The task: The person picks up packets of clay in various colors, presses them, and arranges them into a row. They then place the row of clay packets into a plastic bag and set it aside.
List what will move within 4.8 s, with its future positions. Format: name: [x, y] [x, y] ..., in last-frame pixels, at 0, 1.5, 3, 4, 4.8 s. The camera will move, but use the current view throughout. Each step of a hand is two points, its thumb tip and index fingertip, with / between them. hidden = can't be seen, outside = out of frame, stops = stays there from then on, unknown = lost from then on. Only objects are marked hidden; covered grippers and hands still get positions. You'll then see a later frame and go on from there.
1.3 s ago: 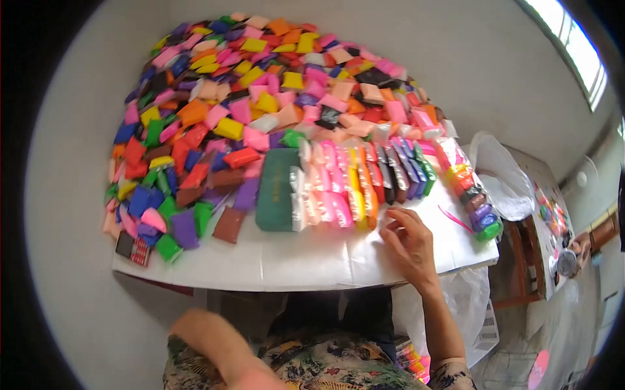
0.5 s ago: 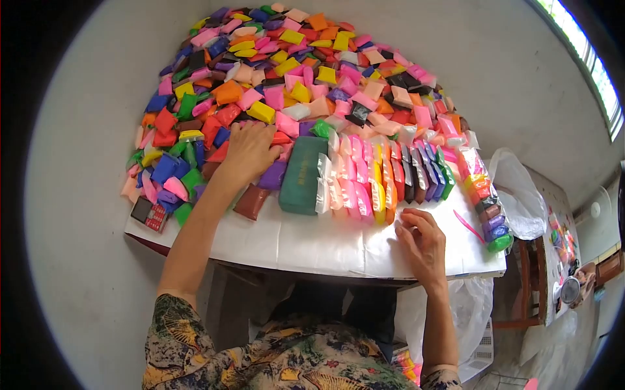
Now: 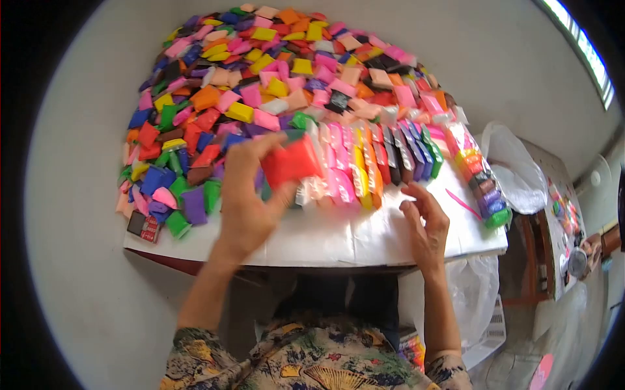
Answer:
red clay packet: [291, 162] [399, 236] [400, 192] [388, 187] [388, 187]
black clay packet: [338, 101] [338, 101] [338, 101] [338, 101] [352, 97]
left hand: [293, 185]/[281, 141] [374, 248]/[377, 242] [384, 245]/[387, 219] [267, 172]/[274, 158] [355, 104]/[341, 96]
right hand: [404, 204]/[408, 187] [398, 261]/[411, 253] [395, 215]/[406, 187] [395, 213]/[402, 195] [393, 221]/[397, 216]

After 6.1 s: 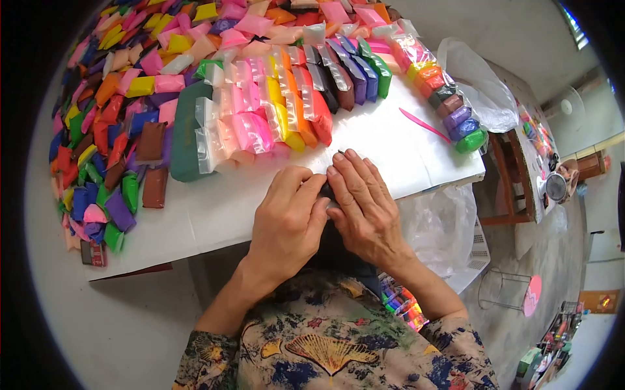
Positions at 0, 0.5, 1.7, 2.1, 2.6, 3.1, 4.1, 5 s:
black clay packet: [326, 191] [348, 182] [368, 155] [351, 121] [334, 113] stops
left hand: [317, 200]/[321, 178] [321, 200]/[320, 188] [326, 190]/[326, 171] [327, 191]/[323, 175] [328, 192]/[326, 178] [323, 215]/[324, 202] [132, 40]/[136, 35] [135, 57]/[137, 53]
right hand: [328, 205]/[334, 167] [357, 212]/[375, 200] [366, 170]/[375, 164] [354, 145]/[370, 135] [342, 138]/[354, 127] [344, 141]/[356, 128] [352, 149]/[358, 144] [351, 153]/[355, 147]

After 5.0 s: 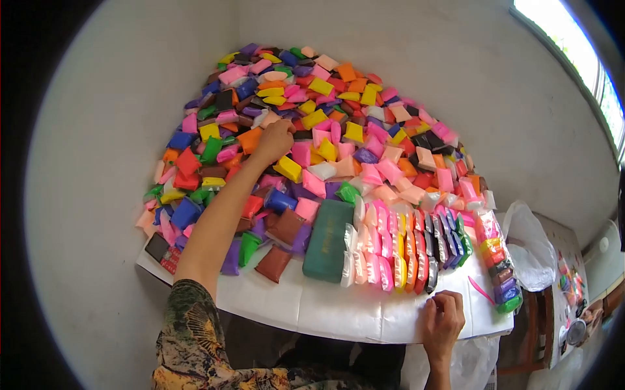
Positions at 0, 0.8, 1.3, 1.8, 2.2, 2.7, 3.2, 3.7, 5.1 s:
brown clay packet: hidden hidden [250, 96] [362, 235] [416, 323] [417, 315] [400, 316] [421, 325] [439, 335]
left hand: [288, 133]/[289, 129] [260, 108]/[246, 102] [261, 96]/[253, 95] [365, 238]/[376, 211] [423, 324]/[427, 311] [397, 319]/[406, 306] [391, 319]/[402, 310] [395, 331]/[404, 326] [396, 328]/[403, 322]
right hand: [431, 303]/[436, 300] [432, 302]/[435, 301] [432, 302]/[435, 302] [433, 309]/[438, 297] [436, 310]/[435, 307] [419, 322]/[436, 303] [390, 335]/[409, 307] [411, 347]/[426, 333] [437, 340]/[451, 337]

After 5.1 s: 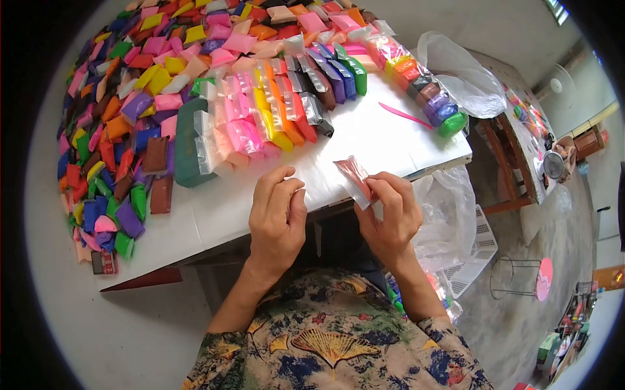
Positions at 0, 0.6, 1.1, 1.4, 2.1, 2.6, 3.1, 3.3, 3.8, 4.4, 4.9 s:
brown clay packet: [354, 180] [356, 126] [329, 112] stops
purple clay packet: [129, 219] [129, 219] [129, 219] [129, 219] [126, 210] [131, 212] [301, 180] [290, 187] [278, 195] [301, 182] [364, 150]
left hand: [298, 194]/[298, 183] [299, 195]/[299, 188] [300, 198]/[299, 189] [300, 205]/[299, 195] [119, 216]/[111, 209] [136, 220]/[107, 197] [310, 195]/[274, 140] [286, 224]/[255, 168] [268, 203]/[266, 192] [286, 210]/[285, 199] [345, 195]/[342, 181]
right hand: [361, 190]/[372, 178] [357, 142]/[368, 136] [338, 133]/[344, 123] [337, 131]/[342, 119] [360, 152]/[363, 144] [361, 157]/[362, 146] [336, 197]/[329, 171] [301, 214]/[295, 171] [286, 214]/[278, 176] [318, 210]/[320, 201] [352, 184]/[363, 158]

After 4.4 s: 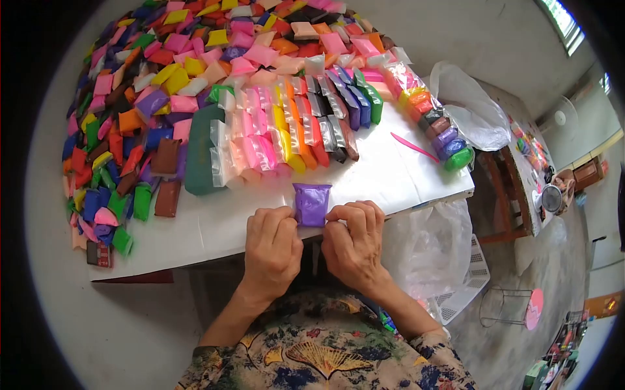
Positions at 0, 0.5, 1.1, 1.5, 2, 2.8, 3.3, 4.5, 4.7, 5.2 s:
purple clay packet: [311, 205] [377, 182] [358, 132] [356, 130] [359, 135] stops
blue clay packet: [92, 205] [92, 205] [92, 205] [92, 205] [92, 205] [115, 201] [140, 198] [298, 211] stops
left hand: [294, 231]/[295, 220] [355, 223]/[354, 210] [354, 211]/[357, 192] [355, 215]/[357, 202] [173, 240]/[174, 232] [93, 204]/[85, 204] [143, 210]/[131, 196] [274, 228]/[271, 225] [282, 231]/[279, 227] [289, 243]/[287, 231]
right hand: [325, 233]/[329, 225] [361, 212]/[374, 188] [364, 152]/[364, 124] [362, 152]/[367, 131] [373, 174]/[377, 177] [368, 179]/[374, 184] [367, 183]/[369, 179] [304, 240]/[312, 223] [310, 238]/[319, 224] [318, 232]/[322, 229]

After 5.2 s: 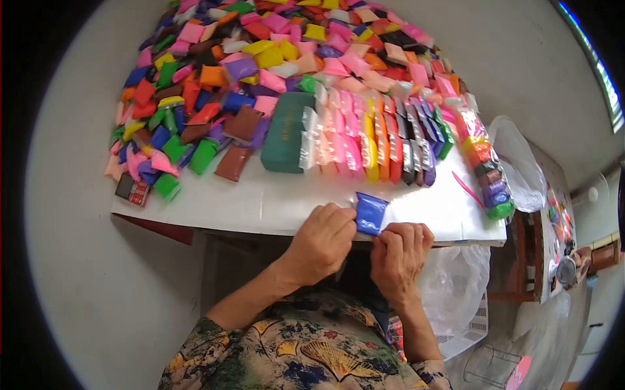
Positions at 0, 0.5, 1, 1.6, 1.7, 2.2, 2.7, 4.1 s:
blue clay packet: [370, 214] [434, 222] [468, 178] [441, 162] stops
green clay packet: [203, 156] [203, 156] [207, 153] [205, 149] [205, 149] [197, 146] [383, 211] [378, 211]
left hand: [349, 240]/[352, 228] [362, 238]/[368, 222] [207, 157]/[199, 141] [212, 149]/[194, 140] [214, 149]/[196, 141] [207, 148]/[190, 135] [385, 214]/[379, 191] [353, 232]/[358, 223]
right hand: [375, 239]/[382, 236] [431, 231]/[434, 215] [459, 185]/[469, 184] [441, 184]/[448, 167] [440, 184]/[448, 168] [452, 195]/[459, 178] [429, 229]/[440, 211] [386, 238]/[388, 236]

